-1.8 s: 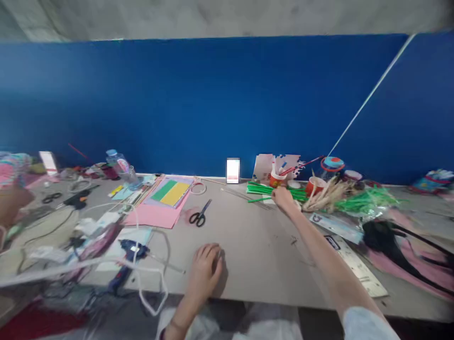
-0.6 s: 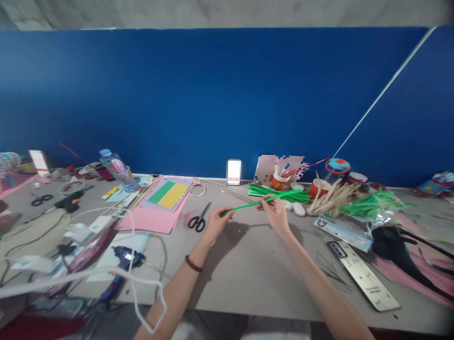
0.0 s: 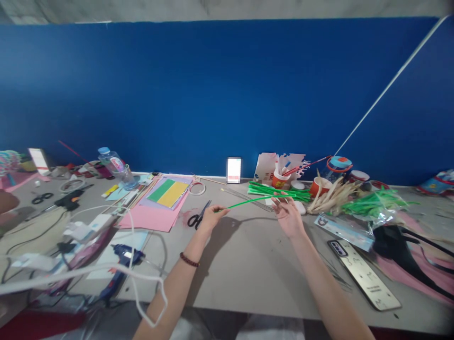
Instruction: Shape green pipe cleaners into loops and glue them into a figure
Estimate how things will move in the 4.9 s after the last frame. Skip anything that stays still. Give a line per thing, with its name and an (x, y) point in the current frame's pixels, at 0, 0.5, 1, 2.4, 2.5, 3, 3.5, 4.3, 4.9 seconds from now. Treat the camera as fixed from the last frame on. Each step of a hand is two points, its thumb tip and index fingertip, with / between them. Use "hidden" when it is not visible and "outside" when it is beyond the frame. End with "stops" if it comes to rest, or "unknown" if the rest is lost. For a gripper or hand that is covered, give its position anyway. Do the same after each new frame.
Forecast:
green pipe cleaner: (254, 200) (249, 224) (237, 244) (236, 239) (236, 238) (229, 241) (235, 240) (235, 239) (230, 243)
left hand: (230, 209)/(227, 211) (226, 204)/(223, 198) (229, 213)/(233, 215) (242, 215)/(243, 222) (241, 214)/(241, 221) (244, 217)/(244, 224) (246, 219)/(247, 225) (246, 218)/(245, 225) (246, 218)/(244, 228)
right hand: (282, 201)/(281, 197) (268, 204)/(266, 200) (249, 214)/(247, 215) (240, 223)/(244, 222) (242, 224)/(244, 217) (245, 221)/(241, 216) (250, 219)/(245, 218) (249, 221)/(245, 219) (246, 220)/(244, 219)

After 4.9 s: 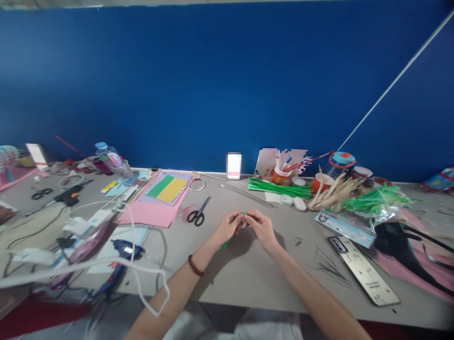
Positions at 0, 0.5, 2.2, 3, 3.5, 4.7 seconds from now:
green pipe cleaner: (229, 239) (231, 234) (251, 213) (246, 208) (243, 206) (241, 209)
left hand: (245, 214)/(243, 224) (245, 218)/(246, 228) (243, 223)/(246, 219) (238, 209)/(239, 206) (229, 204)/(234, 202) (222, 201)/(231, 200)
right hand: (245, 217)/(243, 215) (246, 219)/(246, 222) (265, 203)/(262, 204) (264, 205)/(261, 204) (258, 207)/(257, 209) (260, 208)/(257, 208)

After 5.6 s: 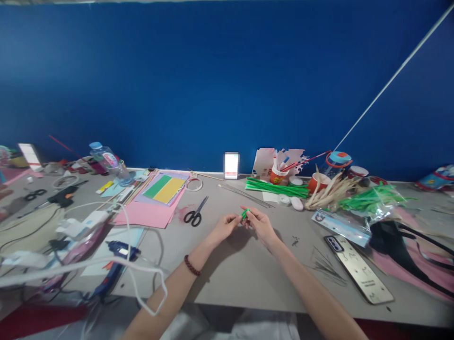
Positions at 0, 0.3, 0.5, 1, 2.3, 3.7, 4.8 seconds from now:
green pipe cleaner: (244, 215) (245, 216) (245, 216) (247, 214) (236, 207) (225, 209) (225, 213)
left hand: (244, 216)/(244, 226) (245, 218)/(244, 229) (246, 218)/(244, 228) (243, 218)/(244, 225) (221, 205)/(220, 203) (220, 201)/(222, 200) (223, 202)/(224, 201)
right hand: (247, 212)/(241, 209) (247, 213)/(242, 212) (249, 211)/(244, 212) (259, 206)/(258, 205) (253, 208)/(253, 209) (237, 220)/(235, 221) (232, 226)/(228, 229)

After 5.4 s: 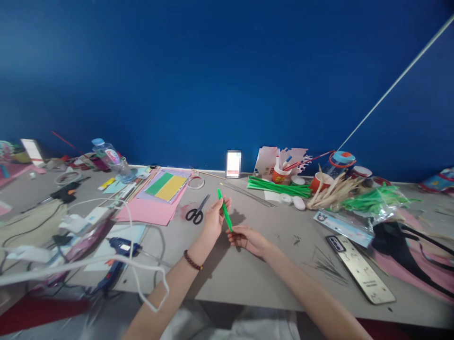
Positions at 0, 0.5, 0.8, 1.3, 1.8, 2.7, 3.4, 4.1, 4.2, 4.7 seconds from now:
left hand: (223, 200)/(224, 198) (224, 201)/(224, 199) (227, 202)/(227, 200) (221, 200)/(220, 201) (237, 211)/(236, 211) (238, 216)/(236, 220) (227, 201)/(231, 204) (216, 195)/(217, 203) (217, 195)/(217, 203) (220, 196)/(219, 207)
right hand: (231, 228)/(227, 232) (232, 221)/(225, 230) (231, 227)/(230, 234) (228, 227)/(229, 233) (234, 224)/(234, 229) (244, 224)/(242, 224) (241, 223)/(239, 224) (227, 235)/(224, 237) (227, 236)/(224, 238) (230, 238)/(222, 231)

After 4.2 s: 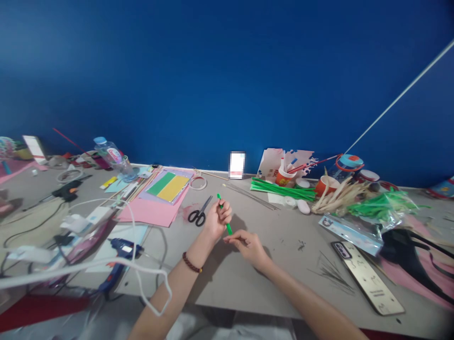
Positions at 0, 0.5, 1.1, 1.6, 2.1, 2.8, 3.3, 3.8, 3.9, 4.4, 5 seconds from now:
green pipe cleaner: (225, 214) (226, 221) (245, 218) (239, 222) (244, 217) (242, 214) (233, 223) (234, 212) (235, 215) (229, 219) (229, 220)
green pipe cleaner: hidden hidden hidden hidden hidden hidden hidden (277, 175) (278, 177) (236, 236) (236, 237)
left hand: (221, 198)/(220, 206) (224, 198)/(222, 210) (247, 219)/(239, 232) (246, 224)/(243, 230) (245, 218)/(239, 229) (244, 217)/(244, 220) (234, 208)/(237, 205) (239, 215)/(238, 209) (240, 219)/(240, 213) (232, 203)/(239, 202) (235, 207)/(235, 203)
right hand: (230, 240)/(227, 241) (234, 242)/(225, 235) (250, 216)/(248, 216) (249, 217)/(249, 221) (251, 211)/(246, 215) (248, 208)/(246, 211) (271, 189)/(268, 189) (279, 176)/(276, 175) (276, 179)/(271, 177) (238, 248)/(231, 246) (239, 234)/(237, 241)

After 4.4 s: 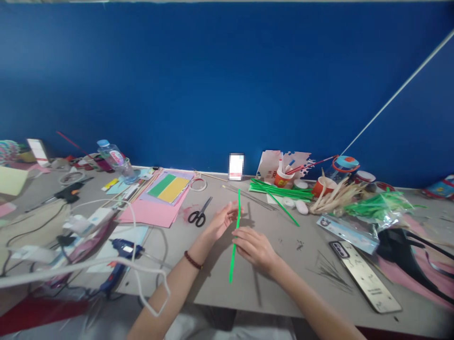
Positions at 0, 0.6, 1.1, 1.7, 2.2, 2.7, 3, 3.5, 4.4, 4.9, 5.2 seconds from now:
green pipe cleaner: (228, 219) (229, 220) (235, 224) (233, 233) (231, 210) (207, 214) stops
green pipe cleaner: (236, 236) (235, 237) (240, 236) (239, 227) (243, 221) (244, 222) (242, 226) (239, 239) (237, 238) (250, 222) (253, 218)
left hand: (231, 204)/(238, 203) (234, 207)/(234, 204) (243, 214)/(246, 217) (244, 215)/(244, 219) (246, 217)/(246, 218) (248, 219)/(248, 224) (250, 221)/(248, 229) (251, 221)/(252, 232) (251, 224)/(250, 232) (250, 223)/(251, 232) (249, 221)/(246, 231)
right hand: (237, 247)/(230, 245) (238, 233)/(236, 241) (242, 225)/(240, 234) (245, 226)/(243, 224) (250, 224)/(245, 212) (250, 220)/(247, 218) (251, 221)/(250, 223) (253, 219)/(251, 224) (250, 221)/(247, 225) unknown

